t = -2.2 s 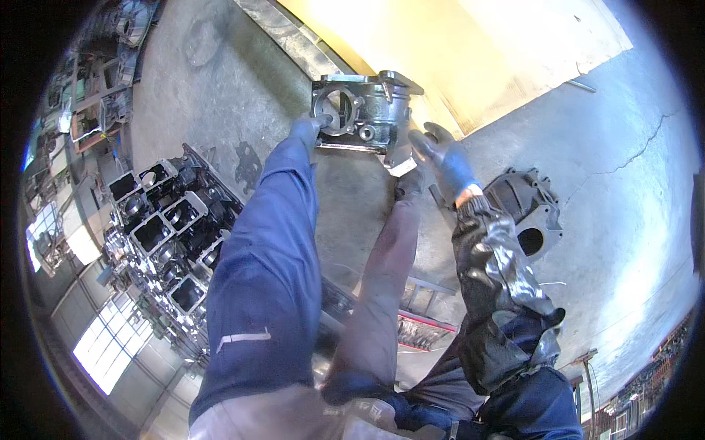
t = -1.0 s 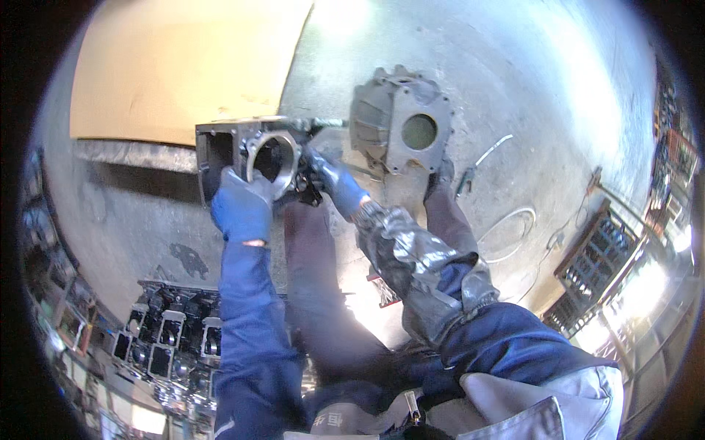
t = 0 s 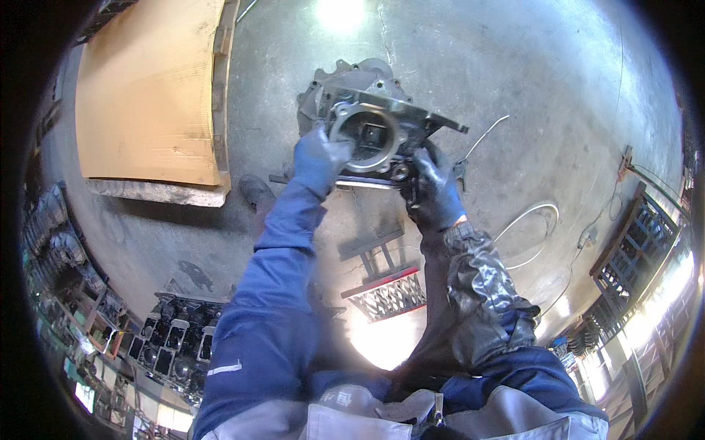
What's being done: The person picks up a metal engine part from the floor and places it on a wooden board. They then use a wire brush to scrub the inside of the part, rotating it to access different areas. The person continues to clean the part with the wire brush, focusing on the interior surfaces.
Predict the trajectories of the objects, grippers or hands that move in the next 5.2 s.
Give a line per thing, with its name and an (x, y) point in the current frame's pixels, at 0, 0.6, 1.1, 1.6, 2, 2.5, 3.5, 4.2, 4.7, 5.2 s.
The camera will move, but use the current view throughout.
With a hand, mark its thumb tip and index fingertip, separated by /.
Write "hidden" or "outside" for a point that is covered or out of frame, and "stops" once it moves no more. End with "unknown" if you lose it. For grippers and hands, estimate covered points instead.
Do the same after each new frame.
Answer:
black cast metal gearbox housing: (377, 141) (346, 138) (347, 126) (366, 133) (342, 145) (334, 148) (358, 146) stops
left hand: (346, 143)/(337, 136) (311, 128)/(310, 124) (298, 121)/(303, 115) (331, 122)/(327, 116) (283, 124)/(293, 119) (268, 112)/(277, 107) (307, 118)/(310, 96) (319, 132)/(306, 116) (327, 124)/(315, 100) (322, 120)/(310, 97)
right hand: (403, 165)/(409, 140) (395, 138)/(402, 123) (403, 124)/(399, 116) (416, 132)/(410, 122) (397, 130)/(392, 121) (373, 151)/(382, 122) (373, 142)/(384, 107) (367, 140)/(380, 110) (370, 139)/(369, 114) (379, 123)/(382, 106)

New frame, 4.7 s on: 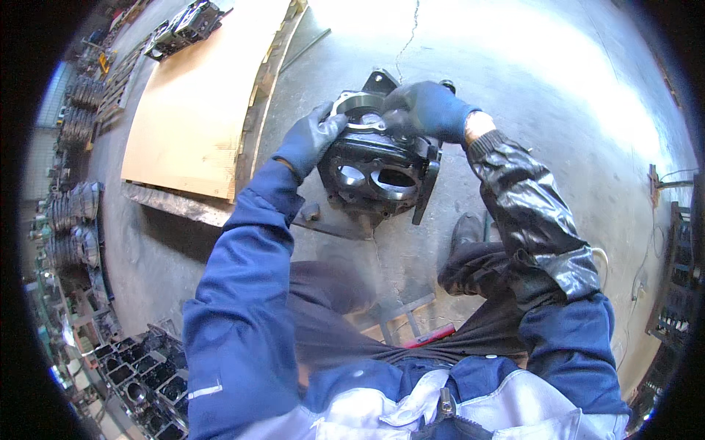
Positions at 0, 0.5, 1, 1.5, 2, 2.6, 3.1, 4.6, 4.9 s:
black cast metal gearbox housing: (377, 148) (378, 148) (377, 151) (380, 145) (379, 147) (388, 119) (366, 140) (356, 129) (356, 129)
left hand: (344, 118)/(336, 106) (339, 110)/(332, 103) (348, 117)/(340, 105) (333, 132)/(342, 132) (330, 128)/(340, 135) (328, 79)/(348, 85) (301, 129)/(329, 130) (330, 109)/(328, 83) (331, 108)/(332, 84)
right hand: (384, 121)/(386, 109) (394, 108)/(399, 104) (415, 176)/(429, 145) (404, 195)/(420, 169) (405, 190)/(417, 175) (439, 122)/(440, 135) (402, 119)/(409, 120) (384, 101)/(393, 87) (381, 103)/(390, 87)

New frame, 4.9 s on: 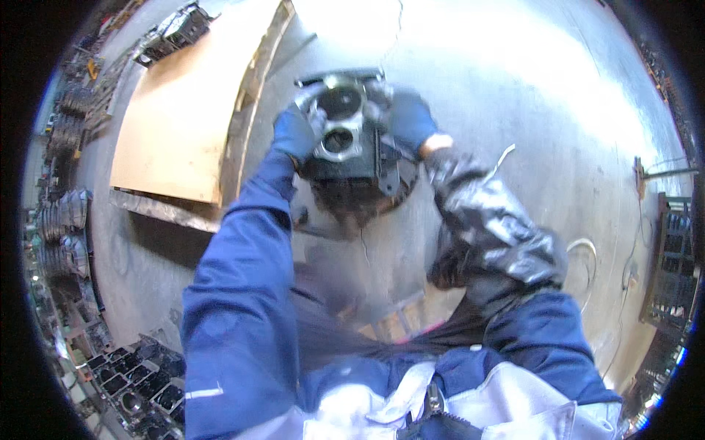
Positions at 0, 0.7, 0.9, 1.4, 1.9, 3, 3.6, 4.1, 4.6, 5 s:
long flat metal file: (322, 232) (322, 232) (321, 235) (320, 240) (389, 236) (403, 85) (420, 87) (430, 106) (487, 181) (464, 192)
left hand: (318, 110)/(319, 86) (321, 156)/(310, 116) (324, 164)/(308, 117) (321, 164)/(307, 120) (322, 116)/(300, 99) (329, 122)/(300, 102) (329, 121)/(301, 100) (317, 113)/(305, 99) (307, 104)/(310, 95) (317, 101)/(319, 91)
right hand: (366, 103)/(375, 88) (333, 239)/(332, 231) (319, 234)/(318, 228) (331, 245)/(330, 240) (422, 250)/(422, 239) (446, 96)/(440, 93) (463, 98)/(455, 93) (478, 126)/(472, 117) (507, 206)/(506, 204) (478, 214)/(481, 213)

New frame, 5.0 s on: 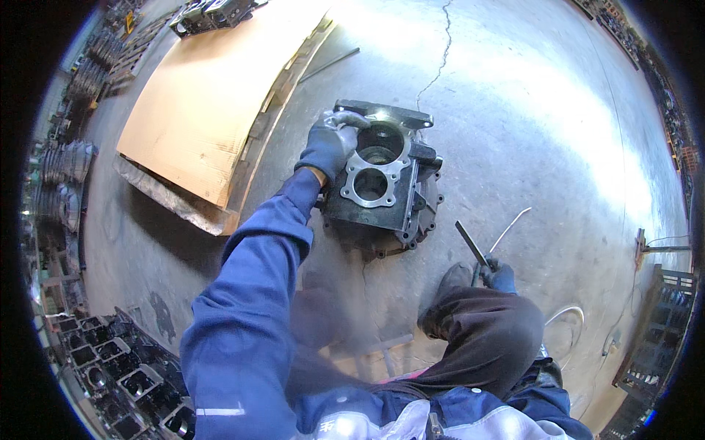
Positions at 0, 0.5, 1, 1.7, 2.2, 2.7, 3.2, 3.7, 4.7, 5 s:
long flat metal file: (474, 246) (572, 114) (402, 45) (412, 68) (425, 73) (448, 86) (449, 104) (459, 114) (464, 150) (434, 140)
left hand: (352, 128)/(356, 117) (366, 152)/(345, 125) (369, 152)/(356, 123) (369, 153)/(352, 123) (367, 155)/(352, 123) (364, 153)/(355, 122) (361, 152)/(349, 121) (357, 152)/(342, 121) (325, 166)/(327, 151) (339, 185)/(341, 154)
right hand: (481, 269)/(484, 267) (561, 147)/(541, 134) (406, 59)/(396, 55) (388, 95)/(387, 77) (389, 97)/(386, 86) (406, 97)/(405, 87) (411, 106)/(407, 102) (419, 111)/(413, 105) (414, 141)/(411, 131) (388, 134)/(391, 122)

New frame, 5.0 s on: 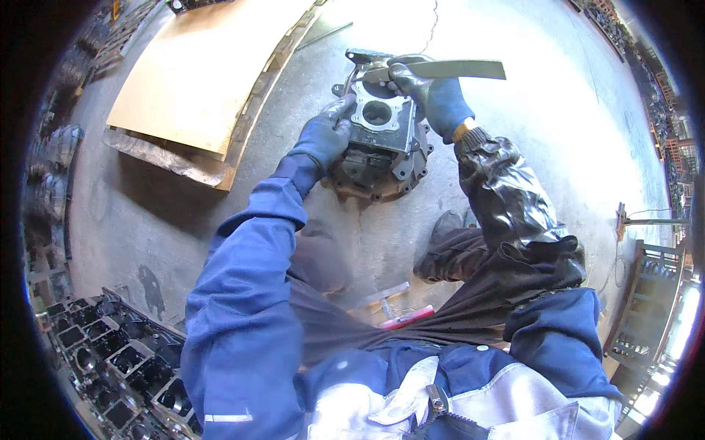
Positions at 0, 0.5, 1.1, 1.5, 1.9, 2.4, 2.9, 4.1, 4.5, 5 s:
black cast metal gearbox housing: (378, 108) (378, 107) (376, 107) (380, 108) (388, 110) (380, 111) (378, 109) (374, 112) (390, 108) (394, 104)
long flat metal file: (432, 69) (432, 74) (453, 107) (525, 114) (465, 177) (433, 206) stops
left hand: (344, 123)/(345, 99) (344, 117)/(348, 110) (340, 113)/(337, 100) (365, 124)/(360, 97) (384, 112)/(369, 99) (370, 94)/(358, 96) (370, 96)/(358, 100) (370, 96)/(358, 97) (376, 98)/(365, 97) (384, 99)/(374, 100)
right hand: (394, 71)/(395, 65) (396, 81)/(396, 77) (412, 115)/(408, 104) (495, 109)/(488, 110) (451, 171)/(444, 179) (408, 141)/(402, 146) (398, 142)/(395, 146) (407, 143)/(412, 145) (423, 129)/(421, 134) (428, 96)/(422, 104)

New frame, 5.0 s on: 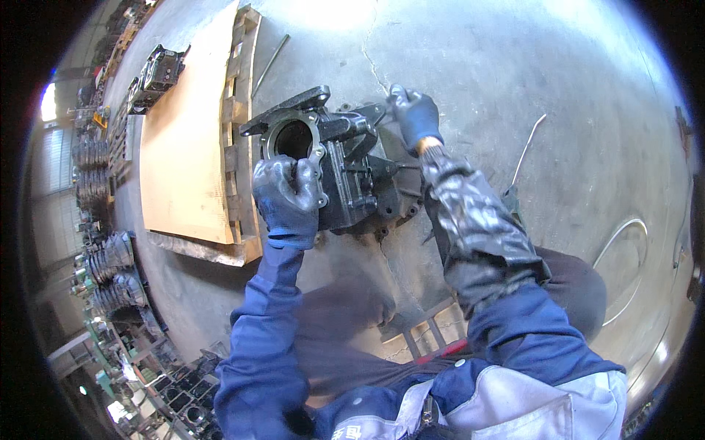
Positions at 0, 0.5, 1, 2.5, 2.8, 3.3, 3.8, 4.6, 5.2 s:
black cast metal gearbox housing: (322, 159) (315, 161) (323, 157) (351, 152) (348, 159) (343, 155) (323, 166) (305, 168) (331, 169)
left hand: (304, 163)/(294, 173) (308, 157)/(298, 165) (260, 153)/(259, 139) (303, 119)/(308, 124) (309, 173)/(313, 168) (293, 194)/(302, 175) (300, 189)/(300, 163) (289, 182)/(309, 186) (355, 192)/(344, 199)
right hand: (386, 92)/(389, 101) (361, 124)/(357, 112) (352, 116)/(356, 97) (373, 113)/(376, 101) (362, 115)/(367, 105) (370, 120)/(368, 96) (354, 187)/(368, 166) (365, 200)/(364, 159) (392, 155)/(388, 146)

